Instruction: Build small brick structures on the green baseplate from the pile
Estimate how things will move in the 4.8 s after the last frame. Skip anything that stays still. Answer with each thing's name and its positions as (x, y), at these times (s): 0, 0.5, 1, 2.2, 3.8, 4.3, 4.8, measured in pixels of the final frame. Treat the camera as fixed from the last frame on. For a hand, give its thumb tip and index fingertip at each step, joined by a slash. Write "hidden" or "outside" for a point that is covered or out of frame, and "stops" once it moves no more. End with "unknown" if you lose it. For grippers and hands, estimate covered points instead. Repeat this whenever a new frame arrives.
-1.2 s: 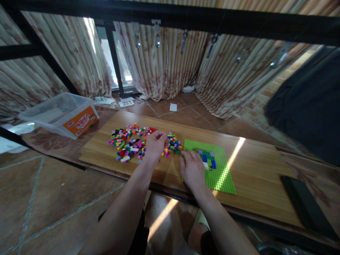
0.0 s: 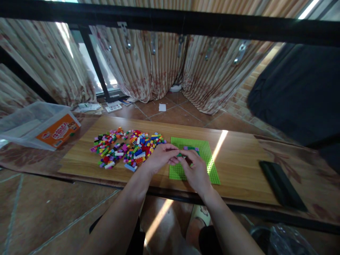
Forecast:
dark green brick: (181, 154) (188, 158) (195, 160) (194, 157) stops
left hand: (182, 152)/(180, 154) (185, 155)/(185, 160) (182, 155)/(183, 157) (186, 157)/(184, 159) outside unknown
right hand: (180, 157)/(177, 154) (192, 160)/(190, 160) (198, 162)/(198, 160) (194, 159)/(195, 158) (226, 201)/(219, 192) (208, 252)/(199, 247) outside

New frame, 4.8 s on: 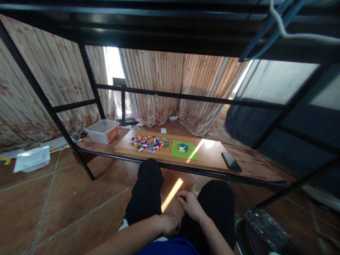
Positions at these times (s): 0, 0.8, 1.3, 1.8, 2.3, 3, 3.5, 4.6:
long light blue brick: (151, 151) (151, 151) (151, 151) (151, 151) (150, 152) (152, 151) (152, 151) (171, 145)
left hand: (175, 236)/(178, 240) (150, 153)/(145, 145) (152, 152)/(142, 143) (153, 150)/(145, 142) (151, 153)/(144, 145) (150, 151)/(149, 151) (151, 149)/(151, 150) (171, 141)/(169, 141)
right hand: (179, 197)/(175, 197) (165, 140)/(166, 138) (159, 139)/(160, 138) (157, 139)/(158, 137) (152, 142)/(157, 137) (167, 149)/(165, 147) (170, 146)/(168, 145) (174, 140)/(173, 142)

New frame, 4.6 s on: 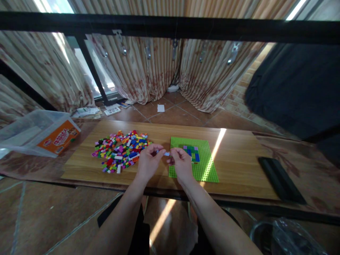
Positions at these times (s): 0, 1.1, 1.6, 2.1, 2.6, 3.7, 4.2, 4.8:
long light blue brick: (167, 154) (170, 149) (194, 145) (190, 148) (189, 147) (182, 148) (188, 145) (189, 146)
left hand: (165, 151)/(163, 150) (171, 150)/(173, 147) (180, 154)/(180, 147) (183, 158)/(184, 148) (184, 160)/(185, 148) (178, 150)/(181, 150) (180, 156)/(183, 145) (182, 157)/(186, 147)
right hand: (173, 149)/(171, 151) (174, 149)/(173, 147) (197, 147)/(197, 146) (197, 149)/(195, 148) (197, 149)/(194, 148) (188, 151)/(185, 149) (194, 146)/(192, 145) (196, 146)/(192, 147)

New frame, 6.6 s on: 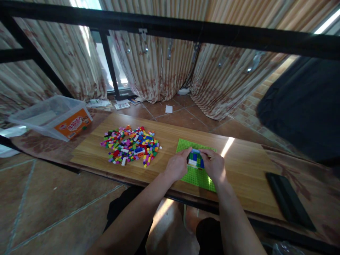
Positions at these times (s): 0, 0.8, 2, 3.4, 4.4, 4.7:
long white brick: hidden hidden (150, 134) (193, 151) stops
left hand: (186, 162)/(192, 148) (135, 138)/(133, 135) (147, 136)/(149, 137) (185, 157)/(191, 151) (187, 160)/(193, 152) (187, 161)/(193, 152)
right hand: (202, 152)/(198, 152) (203, 150)/(200, 148) (201, 149)/(199, 149) (195, 152)/(194, 150) stops

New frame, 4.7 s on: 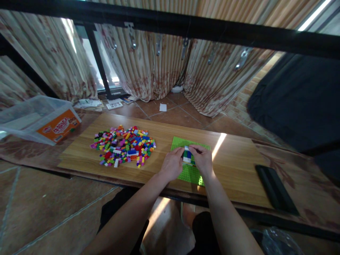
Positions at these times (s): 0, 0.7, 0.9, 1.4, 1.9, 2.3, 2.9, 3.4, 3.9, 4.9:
small light blue brick: hidden hidden hidden hidden hidden hidden hidden hidden (163, 144) (171, 149)
left hand: (181, 159)/(187, 150) (179, 157)/(183, 148) (178, 157)/(182, 148) (178, 156)/(183, 149) (166, 147)/(169, 143) (133, 146)/(134, 143) (135, 145)/(134, 145) (134, 146)/(135, 145) (165, 148)/(165, 143) (171, 150)/(172, 148)
right hand: (189, 147)/(189, 147) (213, 142)/(207, 144) (211, 141)/(206, 144) (206, 141)/(200, 144) (197, 143)/(194, 145) (197, 144)/(194, 147) (197, 145)/(193, 147) (197, 145)/(193, 148) (177, 150)/(176, 147) (172, 151)/(172, 151)

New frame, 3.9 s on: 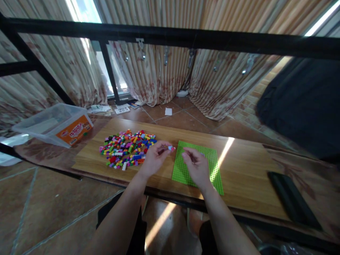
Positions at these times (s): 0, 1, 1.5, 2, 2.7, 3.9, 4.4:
small light blue brick: (170, 148) (178, 152) (170, 145) (170, 146) (193, 152) (203, 154) (202, 156)
tiny red brick: (174, 149) hidden hidden hidden hidden (161, 171) (161, 171)
left hand: (172, 152)/(172, 147) (178, 153)/(179, 152) (170, 146)/(169, 144) (170, 148)/(170, 143) (188, 158)/(187, 153) (192, 168)/(192, 154) (183, 157)/(185, 148)
right hand: (183, 154)/(182, 150) (179, 154)/(178, 154) (176, 157)/(174, 155) (168, 159)/(163, 159) (196, 152)/(194, 149) (202, 155)/(200, 153) (214, 151)/(213, 148)

